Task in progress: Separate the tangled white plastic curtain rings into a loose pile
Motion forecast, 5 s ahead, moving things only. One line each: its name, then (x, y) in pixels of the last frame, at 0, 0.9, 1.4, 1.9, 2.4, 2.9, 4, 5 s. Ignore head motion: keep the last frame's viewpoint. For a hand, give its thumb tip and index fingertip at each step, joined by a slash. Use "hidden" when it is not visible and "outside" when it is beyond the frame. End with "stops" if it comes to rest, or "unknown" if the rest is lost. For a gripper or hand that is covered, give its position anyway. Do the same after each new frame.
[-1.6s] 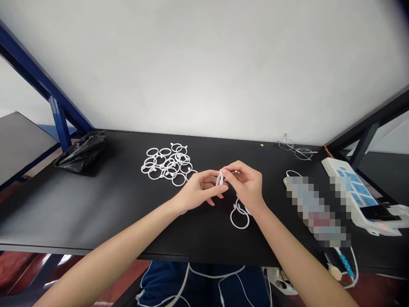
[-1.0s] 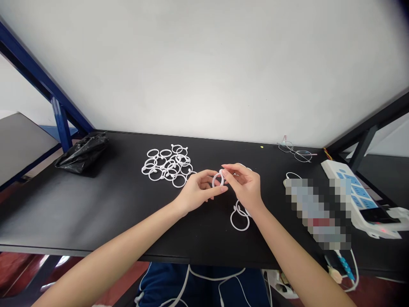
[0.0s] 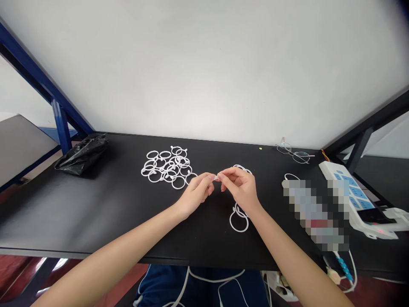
white plastic curtain ring: (212, 178) (214, 181) (214, 181) (214, 181) (214, 179) (211, 178) (210, 180) (191, 173)
left hand: (214, 174)/(215, 187) (213, 173)/(218, 184) (214, 173)/(218, 183) (213, 173)/(218, 182) (214, 176)/(218, 183) (213, 175)/(212, 186) (213, 177)/(213, 186) (190, 168)/(199, 171)
right hand: (218, 176)/(220, 177) (220, 174)/(218, 178) (222, 174)/(218, 178) (222, 174)/(218, 178) (222, 174)/(218, 176) (218, 176)/(218, 183) (218, 176)/(219, 187) (225, 177)/(224, 167)

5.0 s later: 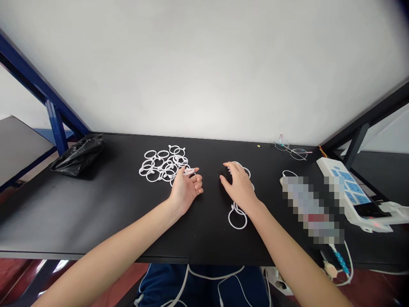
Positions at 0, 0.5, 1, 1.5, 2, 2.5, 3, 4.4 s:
white plastic curtain ring: hidden (229, 170) (230, 168) (220, 166) (217, 171) (216, 176) stops
left hand: (188, 167)/(197, 169) (192, 164)/(191, 173) (187, 166)/(192, 176) (213, 177)/(220, 181) (213, 178)/(218, 182) (214, 177)/(216, 184) (215, 181)/(216, 184) (212, 179)/(217, 179)
right hand: (223, 175)/(222, 165) (227, 173)/(225, 159) (228, 168)/(228, 156) (214, 183)/(207, 172) (210, 187)/(204, 178) (213, 185)/(207, 178) (217, 180)/(208, 179) (216, 176)/(211, 175)

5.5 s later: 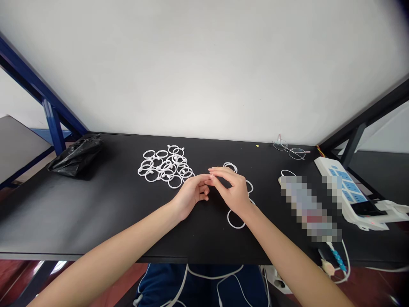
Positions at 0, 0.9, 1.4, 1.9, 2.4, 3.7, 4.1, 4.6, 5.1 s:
white plastic curtain ring: hidden (218, 179) (208, 175) (207, 179) (206, 179) (187, 174) (181, 171) hidden hidden
white plastic curtain ring: (230, 167) (230, 167) (230, 167) (230, 167) (230, 167) (230, 167) (230, 167) (226, 168) (221, 170)
white plastic curtain ring: (231, 169) (231, 169) (231, 169) (231, 169) (231, 169) (231, 169) (231, 169) (228, 169) (222, 171)
left hand: (210, 177)/(213, 182) (221, 183)/(221, 173) (214, 172)/(214, 179) (215, 173)/(212, 183) (215, 174)/(212, 183) (192, 171)/(195, 169) (185, 169)/(192, 167) (190, 165)/(201, 167) (195, 163)/(208, 170)
right hand: (213, 176)/(208, 176) (220, 172)/(215, 173) (220, 170)/(218, 181) (219, 173)/(223, 186) (219, 174)/(224, 187) (220, 168)/(230, 182) (217, 172)/(224, 183) (228, 178)/(220, 169) (227, 177)/(218, 173)

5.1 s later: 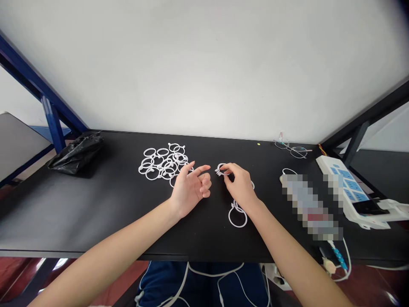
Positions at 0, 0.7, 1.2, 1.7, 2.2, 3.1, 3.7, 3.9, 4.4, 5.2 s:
white plastic curtain ring: (222, 169) (223, 170) (221, 169) (217, 167) (215, 174) (211, 179) (212, 183) (211, 183) stops
left hand: (196, 161)/(209, 168) (197, 161)/(209, 169) (198, 162)/(210, 170) (202, 164)/(210, 170) (200, 165)/(203, 170) (219, 181)/(218, 173) (217, 183)/(217, 186) (217, 179)/(217, 185) (214, 178)/(215, 188) (217, 177)/(214, 187)
right hand: (229, 176)/(219, 171) (224, 176)/(220, 171) (224, 174)/(220, 172) (219, 174)/(215, 162) (215, 175)/(215, 177) (221, 173)/(217, 176) (225, 174)/(226, 188) (223, 175)/(223, 186) stops

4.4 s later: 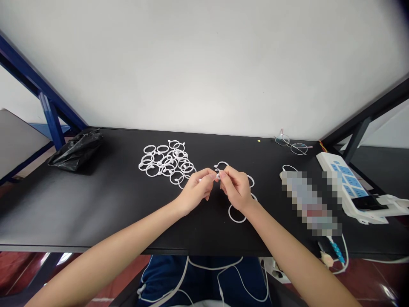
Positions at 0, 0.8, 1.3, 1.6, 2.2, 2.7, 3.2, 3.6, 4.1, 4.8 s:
white plastic curtain ring: (210, 178) (208, 177) (208, 177) (207, 176) (209, 176) (213, 182) (198, 170) (187, 168) (186, 167) hidden
left hand: (214, 174)/(215, 184) (217, 173)/(214, 183) (215, 173)/(214, 182) (216, 173)/(215, 183) (215, 174)/(215, 182) (220, 172)/(221, 188) (202, 165)/(210, 163) (194, 167)/(207, 164) (189, 163)/(204, 162) (207, 168)/(213, 171)
right hand: (220, 172)/(223, 185) (221, 171)/(221, 185) (220, 172)/(218, 184) (220, 171)/(219, 184) (220, 172)/(220, 185) (221, 169)/(224, 184) (228, 163)/(229, 179) (228, 164)/(229, 179) (215, 170)/(217, 178) (219, 176)/(214, 168)

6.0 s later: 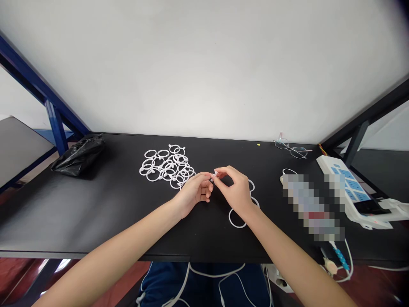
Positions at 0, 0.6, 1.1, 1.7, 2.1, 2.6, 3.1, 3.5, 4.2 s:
white plastic curtain ring: (217, 175) (213, 179) (213, 174) (211, 178) (212, 178) (212, 178) (203, 174) (190, 168) hidden
left hand: (211, 176)/(213, 178) (215, 172)/(222, 179) (216, 174)/(218, 179) (219, 176)/(212, 189) (219, 177)/(214, 190) (219, 176)/(214, 189) (202, 167)/(214, 182) (187, 160)/(201, 169) (195, 161)/(204, 171)
right hand: (215, 175)/(214, 174) (218, 176)/(217, 177) (224, 172)/(220, 175) (220, 168)/(219, 177) (220, 168)/(220, 178) (220, 168)/(220, 177) (221, 165)/(219, 174) (206, 182)/(213, 189) (213, 230)/(209, 228)

